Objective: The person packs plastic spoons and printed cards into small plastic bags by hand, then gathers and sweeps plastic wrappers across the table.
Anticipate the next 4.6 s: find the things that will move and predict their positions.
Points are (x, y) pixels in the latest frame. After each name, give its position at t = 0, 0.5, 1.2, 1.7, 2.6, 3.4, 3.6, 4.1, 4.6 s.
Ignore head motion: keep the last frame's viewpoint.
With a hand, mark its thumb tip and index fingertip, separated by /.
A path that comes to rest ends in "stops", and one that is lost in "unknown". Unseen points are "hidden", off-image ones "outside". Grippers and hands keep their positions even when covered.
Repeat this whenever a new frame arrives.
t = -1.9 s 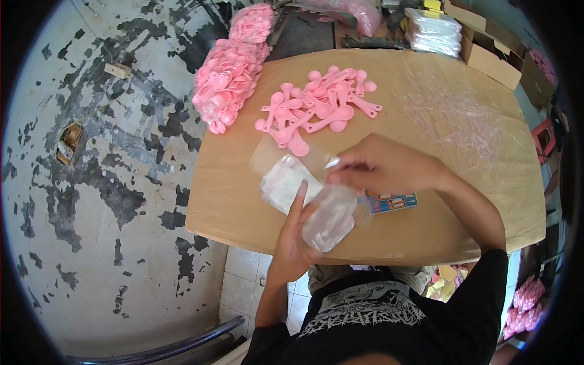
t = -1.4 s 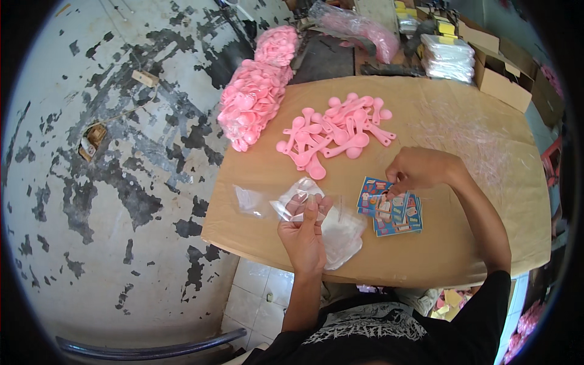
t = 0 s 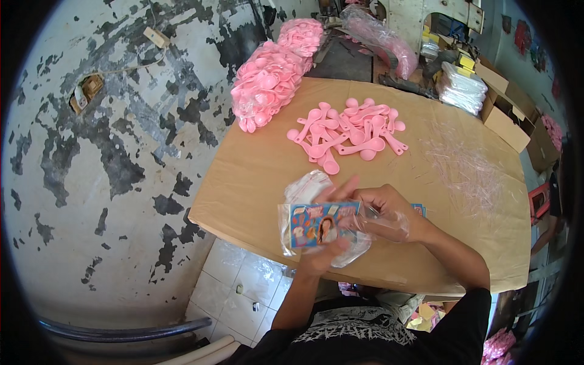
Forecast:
clear plastic bag: (333, 225) (288, 213) (313, 209) (341, 210) (471, 169) (397, 230) (382, 228) (385, 237) (366, 239)
blue printed card with yellow back: (323, 224) (268, 225) (294, 216) (322, 214) (438, 166) (395, 251) (383, 245) (378, 261) (364, 253)
pink plastic spoon: hidden (336, 148) (387, 178) (396, 201) (491, 176) (388, 231) (383, 228) (383, 237) (365, 231)
left hand: (327, 221)/(325, 177) (297, 228)/(276, 197) (314, 214)/(297, 182) (332, 214)/(323, 185) (362, 223)/(350, 172) (385, 232)/(392, 208) (366, 207)/(370, 189) (379, 213)/(377, 193) (349, 203)/(363, 196)
right hand: (348, 219)/(345, 218) (340, 151)/(335, 143) (398, 175)/(395, 174) (403, 207)/(392, 189) (495, 168)/(499, 160) (403, 195)/(393, 179) (406, 181)/(398, 170) (394, 203)/(399, 193) (450, 159)/(448, 162)

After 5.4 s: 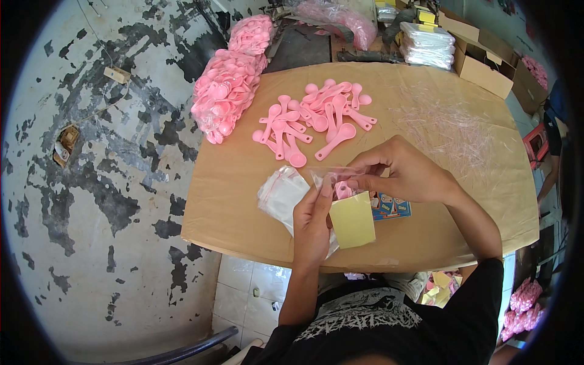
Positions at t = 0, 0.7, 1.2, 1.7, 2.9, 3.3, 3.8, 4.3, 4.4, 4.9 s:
clear plastic bag: (349, 210) (349, 221) (351, 223) (441, 249) hidden hidden hidden hidden hidden hidden
blue printed card with yellow back: (352, 221) (350, 228) (351, 231) (443, 254) hidden hidden hidden hidden hidden hidden
pink plastic spoon: (344, 191) (343, 201) (345, 201) (431, 234) hidden hidden hidden hidden hidden hidden
clear plastic bag: hidden hidden hidden (304, 212) (290, 183) (281, 189) (276, 191) (317, 191) (330, 193) (341, 201)
blue printed card with yellow back: hidden hidden hidden (366, 193) hidden (378, 190) (351, 186) (359, 198) (357, 199) (341, 202)
left hand: (320, 185)/(333, 168) (323, 203)/(334, 190) (339, 213)/(328, 209) (299, 228)/(294, 211) (309, 208)/(313, 182) (306, 193)/(301, 178) (304, 188)/(303, 172) (315, 194)/(315, 173) (326, 198)/(326, 178) (301, 203)/(310, 170)
right hand: (354, 189)/(341, 178) (378, 192)/(362, 199) (392, 187)/(379, 194) (438, 231)/(425, 224) (331, 195)/(328, 192) (387, 192)/(386, 176) (360, 192)/(354, 186) (368, 208)/(358, 199) (370, 209)/(358, 200) (355, 209)/(356, 206)

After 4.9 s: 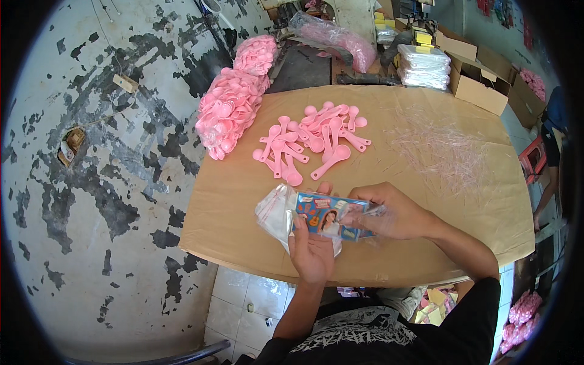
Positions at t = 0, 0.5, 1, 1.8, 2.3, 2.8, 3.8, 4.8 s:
clear plastic bag: (333, 217) (279, 226) (271, 217) (322, 223) (347, 172) (354, 222) (373, 235) (364, 224)
blue printed card with yellow back: (331, 217) (257, 234) (249, 227) (315, 229) (343, 168) (375, 236) (373, 256) (370, 249)
pink plastic spoon: (331, 161) (327, 165) (344, 143) (341, 210) (347, 186) (347, 229) (367, 241) (359, 228)
left hand: (295, 218)/(305, 188) (282, 237)/(266, 208) (268, 221)/(250, 198) (295, 232)/(306, 201) (374, 244)/(305, 190) (370, 235)/(367, 214) (352, 214)/(362, 195) (342, 209)/(347, 190)
right hand: (345, 225)/(347, 222) (336, 176)/(335, 171) (335, 161)/(336, 160) (338, 224)/(340, 210) (361, 174)/(373, 174) (352, 166)/(358, 158) (374, 210)/(370, 197) (434, 118)/(424, 113)

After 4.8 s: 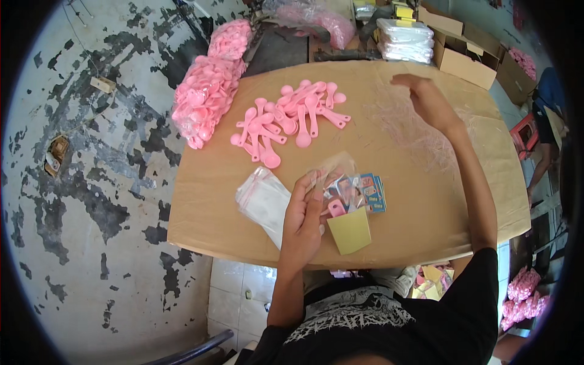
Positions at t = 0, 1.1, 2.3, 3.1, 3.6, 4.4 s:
clear plastic bag: (343, 205) (339, 209) (439, 245) hidden hidden hidden
blue printed card with yellow back: (349, 232) (341, 221) (443, 244) hidden hidden hidden
pink plastic spoon: (337, 210) (324, 193) (423, 249) hidden hidden hidden
clear plastic bag: hidden hidden (280, 212) (285, 210) (312, 206) (260, 196)
blue printed card with yellow back: (367, 193) (367, 193) (367, 193) (367, 193) (367, 193) (315, 167)
left hand: (317, 191)/(322, 170) (311, 192)/(319, 177) (268, 242)/(258, 221) (291, 250)/(295, 235) (296, 228)/(302, 211) (257, 193)/(250, 180)
right hand: (413, 90)/(402, 85) (351, 185)/(336, 178) (398, 202)/(390, 199) (308, 200)/(306, 194) (319, 192)/(319, 192) (332, 162)/(328, 159)

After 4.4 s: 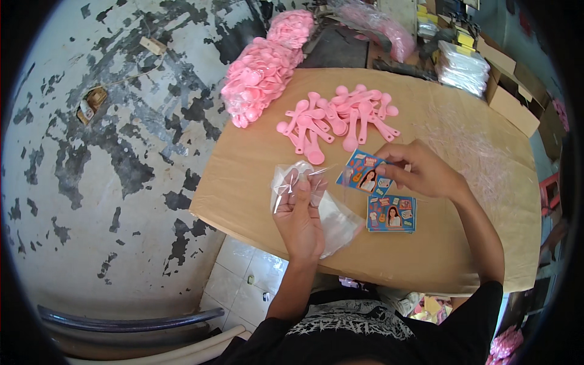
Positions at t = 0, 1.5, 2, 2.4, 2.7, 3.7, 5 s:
clear plastic bag: (303, 187) (315, 239) (282, 224) (280, 207) (274, 219) (359, 162) (366, 220)
blue printed card with yellow back: (365, 172) (301, 245) (265, 227) (257, 210) (264, 222) (360, 183) (363, 238)
pink plastic spoon: (378, 123) (378, 123) (367, 117) (372, 166) (337, 203) (360, 175) (360, 214)
left hand: (301, 183)/(296, 169) (330, 245)/(325, 202) (292, 237)/(276, 205) (277, 212)/(261, 179) (302, 220)/(292, 184) (378, 223)/(331, 162) (354, 196)/(356, 173)
right hand: (381, 172)/(377, 168) (330, 223)/(344, 220) (381, 129)/(386, 123) (384, 167)/(376, 160) (347, 210)/(337, 194) (387, 156)/(392, 164) (364, 174)/(373, 165)

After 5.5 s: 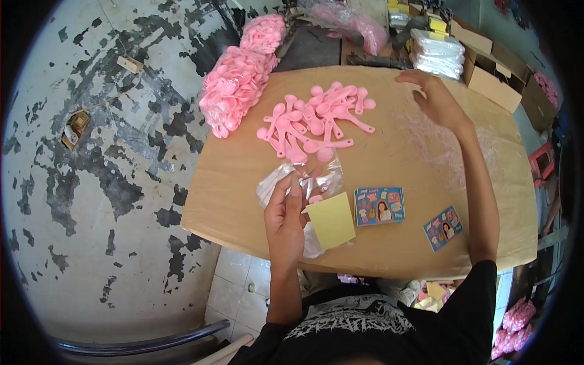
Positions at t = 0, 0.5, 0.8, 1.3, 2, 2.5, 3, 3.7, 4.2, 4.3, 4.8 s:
clear plastic bag: (327, 201) (324, 199) (319, 207) (327, 211) (327, 205) (424, 237) hidden hidden hidden hidden hidden
blue printed card with yellow back: (331, 221) (328, 216) (322, 217) (328, 214) (329, 207) (425, 239) hidden hidden hidden hidden hidden
pink plastic spoon: (316, 200) (309, 191) (299, 193) (301, 189) (304, 184) (393, 217) hidden hidden hidden hidden hidden
stack of clear plastic bags: (294, 205) (294, 205) (294, 205) (294, 205) (294, 205) (294, 205) (294, 205) (291, 209) (289, 212) (287, 211) (271, 249)
left hand: (295, 185)/(305, 168) (290, 182)/(305, 168) (287, 183)/(303, 170) (297, 193)/(309, 182) (321, 207)/(302, 199) (267, 226)/(259, 208) (290, 227)/(270, 209) (289, 204)/(265, 189) (282, 201)/(276, 187) (280, 201)/(276, 186) (287, 233)/(312, 221)
right hand: (419, 93)/(406, 79) (324, 192)/(311, 180) (325, 193)/(309, 181) (342, 182)/(327, 182) (355, 176)/(334, 168) (433, 241)/(410, 222) (349, 208)/(341, 178) (310, 232)/(299, 208) (312, 238)/(301, 224) (313, 237)/(302, 225) (301, 237)/(291, 185)

